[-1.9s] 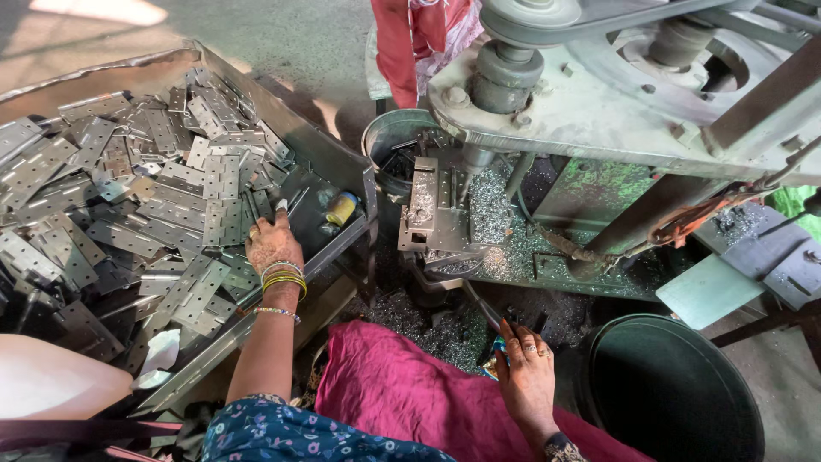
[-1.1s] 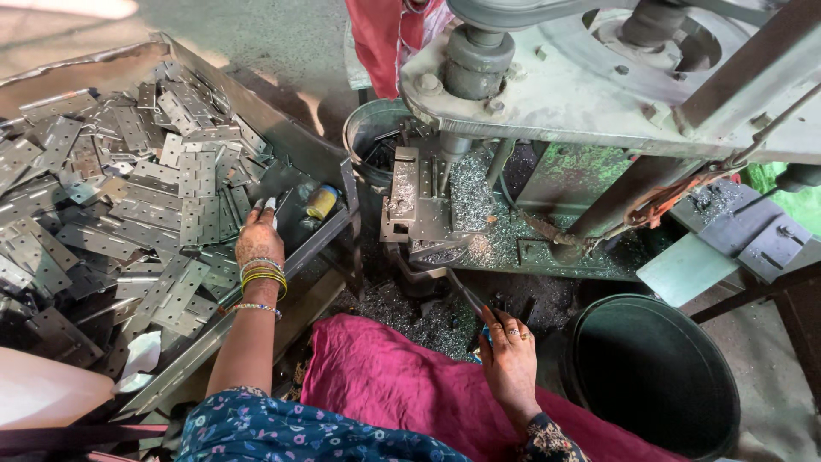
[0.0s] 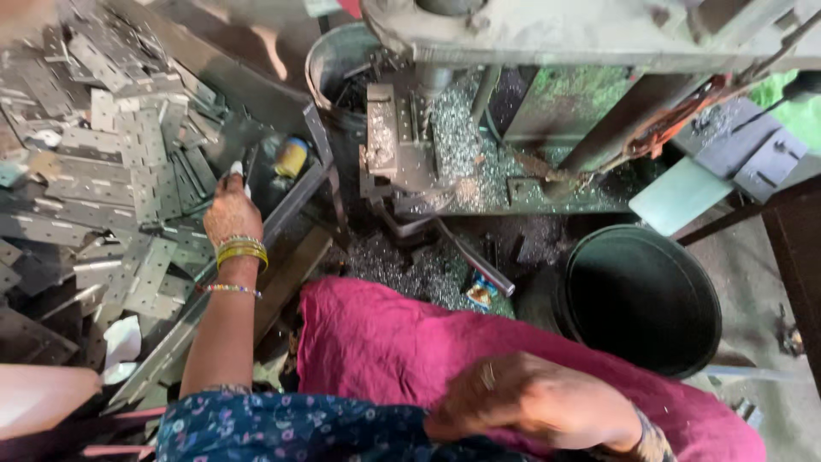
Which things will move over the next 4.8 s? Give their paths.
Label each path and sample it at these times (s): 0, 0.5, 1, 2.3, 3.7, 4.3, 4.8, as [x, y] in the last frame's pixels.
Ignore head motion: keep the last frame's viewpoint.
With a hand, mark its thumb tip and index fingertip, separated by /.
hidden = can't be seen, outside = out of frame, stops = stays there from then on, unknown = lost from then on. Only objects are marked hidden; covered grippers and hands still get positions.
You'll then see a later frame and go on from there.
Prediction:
perforated steel hinge: [249, 164] [262, 166] [264, 162] [366, 150] [389, 139] [399, 144] hidden
left hand: [239, 193]/[236, 177] [260, 195]/[251, 172] [261, 193]/[254, 171] [369, 183]/[377, 160] [422, 177]/[411, 171] [427, 178]/[417, 170] [410, 167]/[360, 133]
right hand: [496, 419]/[450, 398] [462, 322]/[446, 287] [463, 325]/[465, 266] [468, 275]/[467, 246] [475, 288]/[481, 279] [478, 262]/[482, 236] [484, 256]/[484, 242]

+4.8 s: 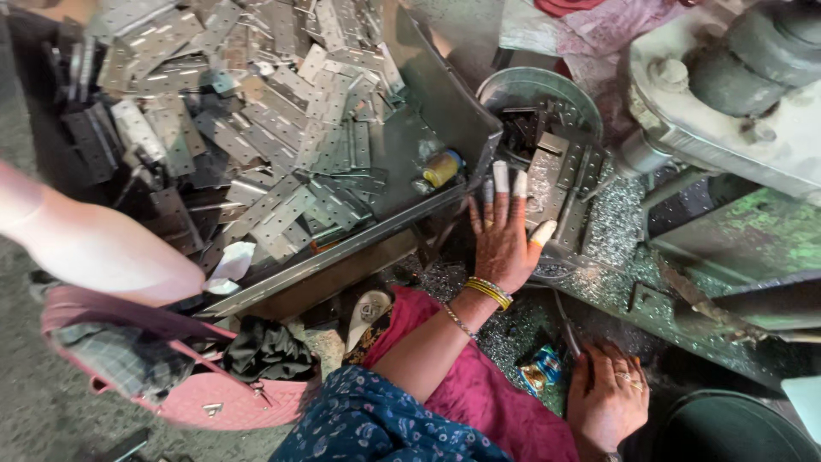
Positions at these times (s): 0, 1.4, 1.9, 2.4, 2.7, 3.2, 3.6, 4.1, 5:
bent metal lever handle: [564, 322] [560, 317] [575, 331] [575, 331] [575, 331] [546, 316] [552, 317] [539, 320] [535, 323]
perforated steel hinge: hidden hidden hidden hidden hidden hidden [517, 212] [534, 186] [541, 161]
left hand: [547, 226]/[516, 173] [465, 211]/[476, 223] [466, 209]/[473, 226] [472, 208]/[473, 224] [464, 201]/[469, 222] [466, 203]/[472, 212] [510, 240]/[510, 217] [544, 220]/[538, 201] [547, 190]/[547, 174]
right hand: [582, 353]/[588, 338] [565, 360]/[568, 342] unknown

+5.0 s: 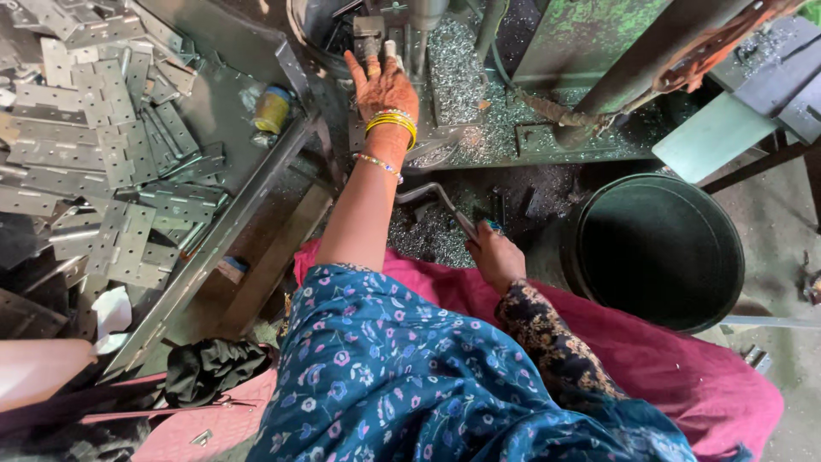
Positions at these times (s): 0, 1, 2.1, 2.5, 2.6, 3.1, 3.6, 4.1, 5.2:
bent metal lever handle: [450, 208] [441, 209] [451, 200] [451, 205] [452, 205] [451, 201] [455, 195] [456, 196] [469, 190]
perforated steel hinge: [382, 51] [374, 51] [392, 100] [396, 82] [397, 84] [399, 83] [400, 78] [397, 60] hidden
left hand: [401, 78]/[396, 63] [388, 84]/[388, 64] [409, 130]/[394, 116] [418, 117]/[405, 108] [418, 119]/[402, 105] [412, 123]/[402, 113] [412, 110]/[404, 104] [412, 96]/[403, 88] [248, 159]/[212, 141]
right hand: [469, 236]/[483, 224] [452, 246]/[464, 234] [464, 225]/[475, 209] [467, 236]/[482, 223] [465, 235]/[481, 227] [464, 229]/[485, 229] [473, 231]/[491, 227] [473, 234]/[490, 229] [486, 215]/[504, 205]

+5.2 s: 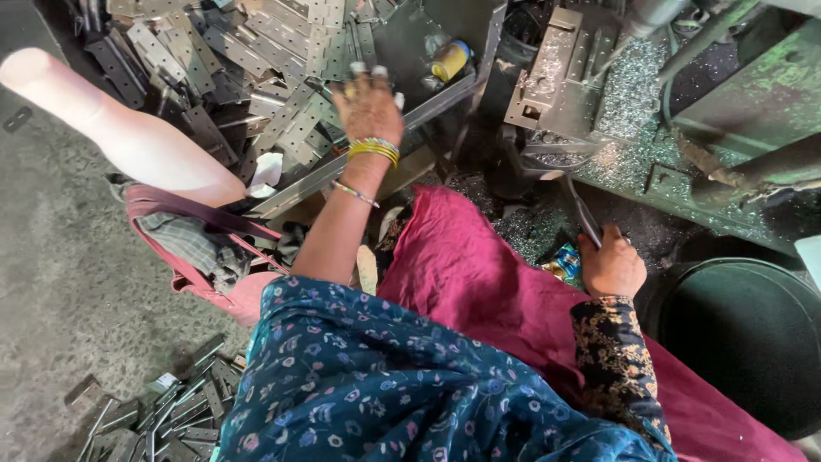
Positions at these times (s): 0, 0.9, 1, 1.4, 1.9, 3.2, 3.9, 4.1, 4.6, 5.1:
bent metal lever handle: [577, 205] [581, 206] [577, 205] [567, 208] [569, 206] [549, 219] [563, 196] [562, 193] [563, 197] [558, 207]
perforated steel hinge: hidden [397, 81] [404, 77] [561, 92] [558, 90] [567, 66] [560, 87] [565, 136] [552, 105] [564, 81]
left hand: [398, 96]/[378, 70] [379, 75]/[382, 76] [389, 75]/[394, 68] [558, 119]/[561, 95] [559, 128]/[555, 117] [567, 93]/[566, 75] [554, 138]/[553, 105] [554, 136]/[563, 116] [558, 140]/[544, 129] [564, 118]/[557, 113]
right hand: [581, 235]/[603, 234] [586, 240]/[607, 240] [584, 240]/[603, 237] [574, 244]/[591, 242] [586, 241]/[592, 241] [560, 258]/[571, 254] [580, 231]/[588, 231] [580, 225]/[587, 224] [581, 229]/[590, 232] [573, 247]/[581, 244]

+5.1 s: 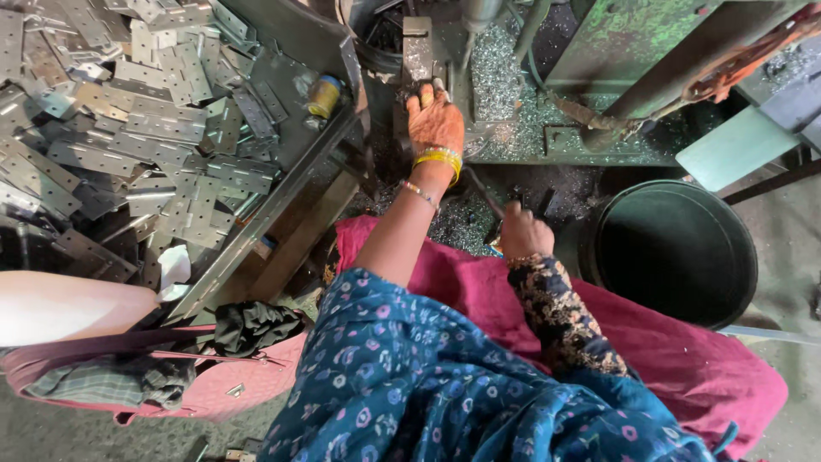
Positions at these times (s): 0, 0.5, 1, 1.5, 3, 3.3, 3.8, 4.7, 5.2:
bent metal lever handle: [481, 190] [484, 184] [477, 201] [500, 185] [486, 177] [481, 191] [485, 185] [479, 196] [476, 202]
perforated steel hinge: [441, 78] [439, 57] [441, 51] hidden hidden hidden hidden hidden hidden
perforated steel hinge: hidden hidden hidden hidden [437, 78] [437, 83] [440, 84] [439, 59] [441, 45]
left hand: [454, 111]/[447, 108] [449, 94]/[442, 91] [451, 85]/[444, 80] [272, 96]/[250, 87] [455, 113]/[445, 108] [456, 115]/[444, 107] [454, 121]/[442, 113] [450, 88]/[438, 69] [448, 85]/[440, 68]
right hand: [507, 222]/[513, 216] [508, 218]/[512, 214] [502, 227]/[508, 218] [516, 211]/[528, 205] [507, 203]/[513, 200] [508, 217]/[514, 214] [505, 216]/[510, 213] [501, 220]/[506, 217] [497, 228]/[501, 223]

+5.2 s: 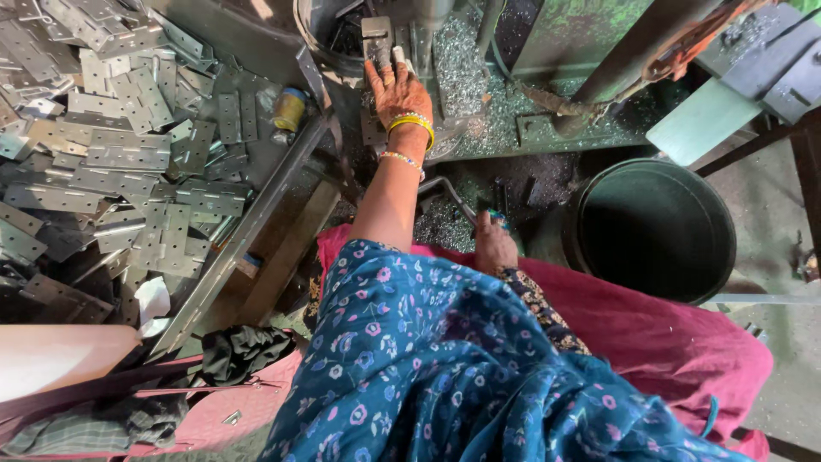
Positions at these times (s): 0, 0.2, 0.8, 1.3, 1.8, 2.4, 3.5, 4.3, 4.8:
bent metal lever handle: [457, 199] [458, 187] [464, 172] [463, 176] [462, 178] [458, 196] [461, 165] [427, 163] [437, 173]
perforated steel hinge: [404, 46] [403, 51] [416, 78] [421, 86] [410, 73] [405, 58] hidden hidden hidden
left hand: [415, 85]/[406, 69] [417, 89]/[406, 67] [438, 91]/[433, 88] [433, 113]/[421, 111] [425, 103]/[413, 96] [418, 89]/[407, 73] [259, 108]/[237, 91] [288, 111]/[272, 106] [252, 121]/[253, 110]
right hand: [480, 223]/[484, 217] [484, 209]/[490, 206] [484, 188]/[490, 180] [486, 195]/[492, 188] [488, 207]/[493, 207] [483, 221]/[486, 216] [483, 177]/[499, 168] [447, 190]/[452, 176] [458, 194]/[463, 185]

